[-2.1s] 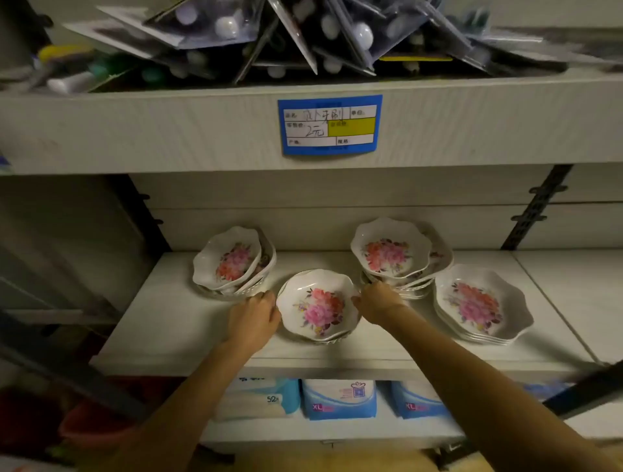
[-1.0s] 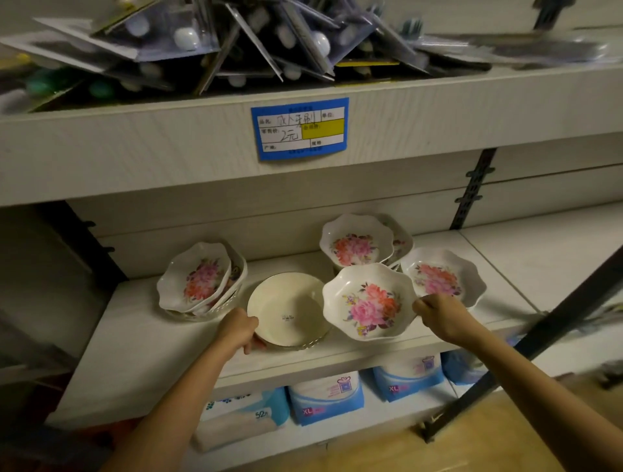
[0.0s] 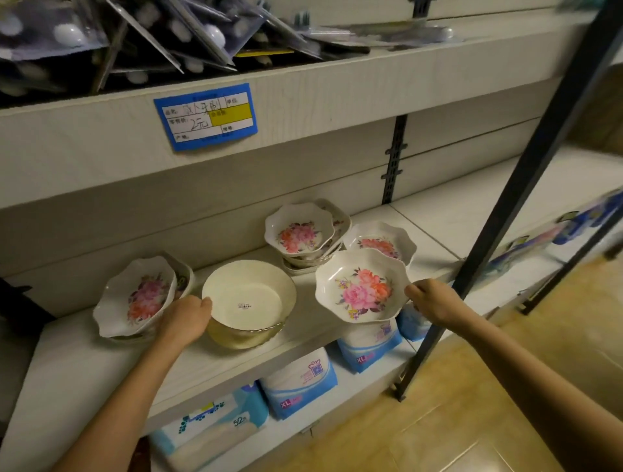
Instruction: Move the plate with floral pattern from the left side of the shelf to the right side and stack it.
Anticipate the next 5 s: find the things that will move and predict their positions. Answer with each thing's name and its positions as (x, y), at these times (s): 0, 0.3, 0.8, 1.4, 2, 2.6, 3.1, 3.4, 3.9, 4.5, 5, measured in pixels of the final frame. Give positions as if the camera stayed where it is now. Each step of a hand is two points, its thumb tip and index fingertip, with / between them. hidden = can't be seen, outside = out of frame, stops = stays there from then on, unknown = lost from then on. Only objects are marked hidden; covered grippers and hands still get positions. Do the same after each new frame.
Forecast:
scalloped plate with pink peonies: (362, 286) (427, 285) (614, 274) outside (602, 179) (516, 175) (502, 174) (496, 178) stops
round cream dish with gold rim: (249, 296) (308, 282) (467, 267) (552, 237) (507, 196) (466, 199) (458, 194) stops
left hand: (204, 295)/(201, 322) (269, 274)/(265, 301) (441, 252)/(442, 276) (539, 227)/(549, 245) (510, 200)/(524, 211) (473, 208)/(488, 210) (466, 194)/(482, 209) (483, 197)/(486, 208) (535, 208)/(538, 219) (519, 285)/(505, 306) (456, 301)/(441, 316)
right hand: (403, 284)/(403, 304) (469, 288)/(465, 308) outside outside outside (539, 173)/(540, 183) (518, 174)/(530, 180) (515, 176)/(517, 191) (550, 191)/(533, 193) (554, 242)/(527, 241) (491, 265)/(461, 253)

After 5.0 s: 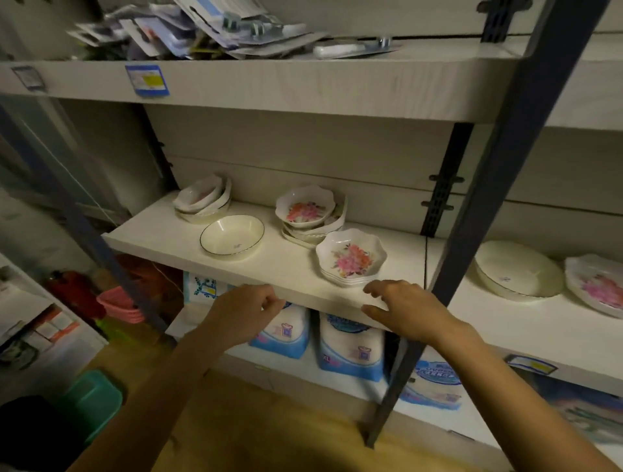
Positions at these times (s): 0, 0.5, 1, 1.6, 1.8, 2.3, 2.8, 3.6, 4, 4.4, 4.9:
scalloped plate with pink peonies: (350, 256) (350, 256) (353, 258) (353, 243) (346, 247) (338, 275) (408, 348) outside outside outside outside
scalloped plate with pink peonies: (305, 206) (305, 206) (305, 206) (305, 208) (304, 211) (302, 219) (339, 266) (526, 375) (584, 327) (582, 275) (569, 261)
left hand: (285, 295)/(275, 300) (283, 238)/(277, 244) (270, 219)/(257, 227) (282, 210)/(274, 221) (276, 209)/(275, 221) (271, 210)/(266, 217) (308, 240)/(295, 249) (470, 346)/(458, 366) (538, 308)/(527, 330) (534, 271)/(544, 290) (529, 270)/(532, 287)
right hand: (360, 304)/(360, 284) (370, 254)/(383, 261) (378, 257)/(387, 269) (382, 249)/(381, 266) (373, 255)/(372, 271) (363, 299)/(348, 320) (448, 396)/(436, 434) outside outside outside outside

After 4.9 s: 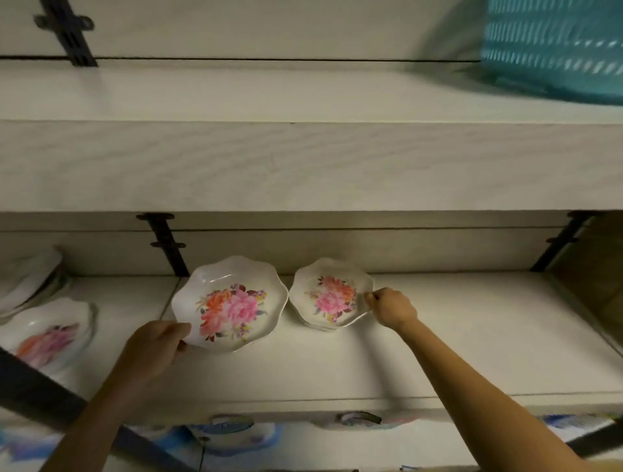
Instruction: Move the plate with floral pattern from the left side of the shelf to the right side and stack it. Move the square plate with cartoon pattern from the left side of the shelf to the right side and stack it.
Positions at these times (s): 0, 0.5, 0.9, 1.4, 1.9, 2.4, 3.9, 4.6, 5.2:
scalloped plate with pink peonies: (331, 293) (332, 294) (349, 299) hidden hidden hidden hidden hidden hidden
scalloped plate with pink peonies: (230, 304) (255, 297) (305, 283) (326, 290) stops
scalloped plate with pink peonies: (45, 338) (45, 338) (45, 338) (45, 338) (45, 338) (45, 338) (45, 338) (36, 340) outside
square plate with cartoon giraffe: (27, 275) (27, 275) (27, 275) (27, 275) (27, 275) (27, 275) (27, 275) (27, 275) (9, 285)
left hand: (189, 325)/(191, 346) (216, 316)/(219, 336) (267, 287)/(263, 306) (292, 277)/(291, 289) (247, 309)/(242, 326) (73, 430)/(71, 434) outside outside outside
right hand: (368, 292)/(370, 311) (363, 290)/(374, 310) (397, 305)/(405, 328) (399, 318)/(406, 327) (339, 322)/(336, 316) (182, 384)/(177, 364) (24, 327)/(56, 320) (69, 328)/(73, 343) (21, 349)/(11, 369)

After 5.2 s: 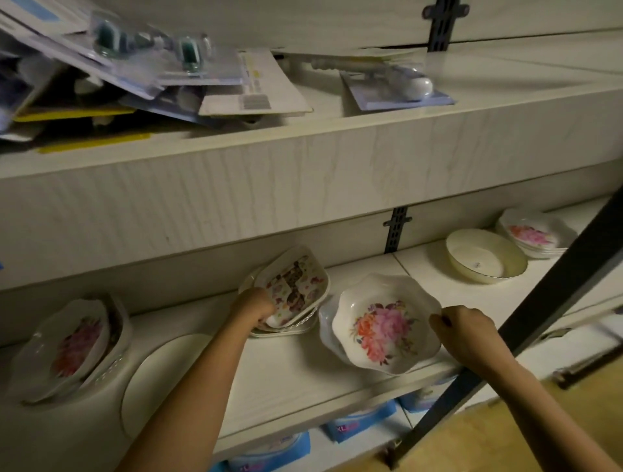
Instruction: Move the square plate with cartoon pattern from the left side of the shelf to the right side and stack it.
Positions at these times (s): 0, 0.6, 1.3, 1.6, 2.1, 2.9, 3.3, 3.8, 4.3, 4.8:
scalloped plate with pink peonies: (386, 325) (387, 327) (437, 384) (536, 436) outside outside outside (528, 226) (519, 233) (515, 229)
square plate with cartoon giraffe: (292, 286) (292, 282) (316, 320) (369, 363) (571, 427) (619, 297) (601, 257) (610, 246) (602, 240) (619, 220)
left hand: (270, 309)/(265, 309) (261, 297)/(262, 312) (271, 322)/(264, 343) (326, 360)/(325, 379) (517, 424)/outside (589, 303)/(596, 326) (568, 269)/(592, 287) (584, 274)/(617, 282) (578, 266)/(603, 275) (590, 233)/(616, 239)
right hand: (431, 312)/(433, 330) (433, 319)/(433, 336) (500, 388)/(499, 419) (614, 442)/outside outside outside outside (574, 206)/(568, 218) (564, 215)/(559, 224) outside

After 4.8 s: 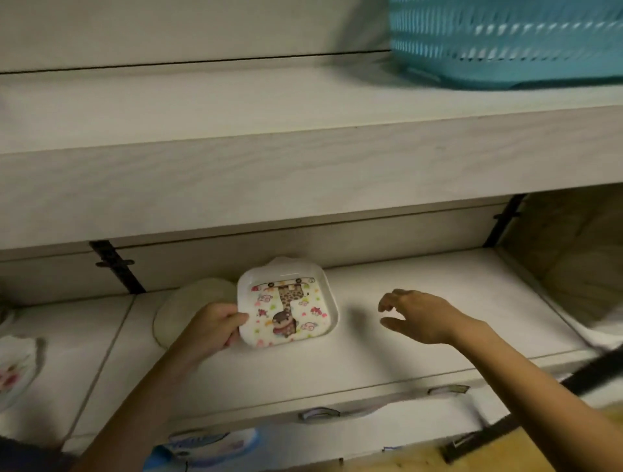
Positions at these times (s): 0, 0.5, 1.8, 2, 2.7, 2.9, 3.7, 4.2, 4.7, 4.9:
square plate with cartoon giraffe: (287, 304) (368, 297) (378, 282) stops
scalloped plate with multicolored rose bouquet: (14, 371) (14, 371) (14, 371) (14, 371) (14, 371) (14, 371) (14, 371) (2, 385) outside outside
left hand: (246, 316)/(242, 333) (342, 304)/(342, 314) (211, 378)/(198, 389) (104, 463)/outside outside outside outside outside outside outside
right hand: (377, 315)/(375, 303) (446, 312)/(437, 298) (309, 349)/(293, 330) (230, 404)/(216, 379) outside outside outside outside/(18, 400) outside outside

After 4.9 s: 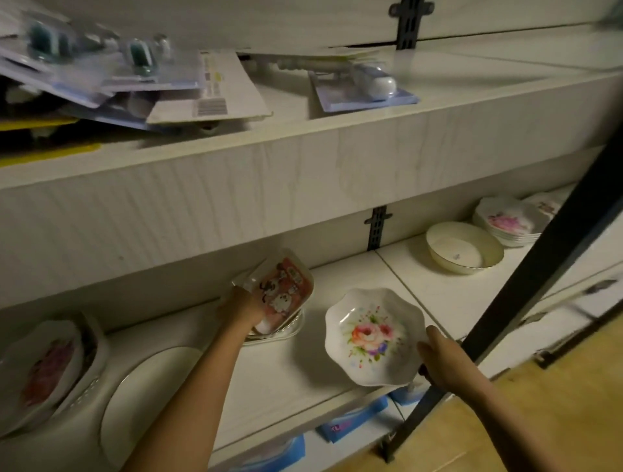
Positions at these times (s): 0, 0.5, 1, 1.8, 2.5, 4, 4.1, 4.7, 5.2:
scalloped plate with multicolored rose bouquet: (376, 337) (387, 344) (463, 388) outside outside (533, 206) stops
square pink plate with cartoon dogs: (277, 292) (281, 286) (320, 321) (580, 410) (576, 278) (555, 231) (562, 224) (572, 202) (558, 209)
left hand: (268, 309)/(247, 286) (250, 292)/(249, 287) (280, 316)/(279, 316) (547, 406)/(540, 418) (559, 271)/(546, 277) (547, 239)/(544, 249) (556, 225)/(549, 234) (561, 201)/(559, 206) (554, 204)/(538, 207)
right hand: (417, 337)/(413, 340) (433, 346)/(428, 347) (520, 391)/(509, 395) outside outside (561, 208)/(554, 209) (581, 206)/(571, 209) outside outside

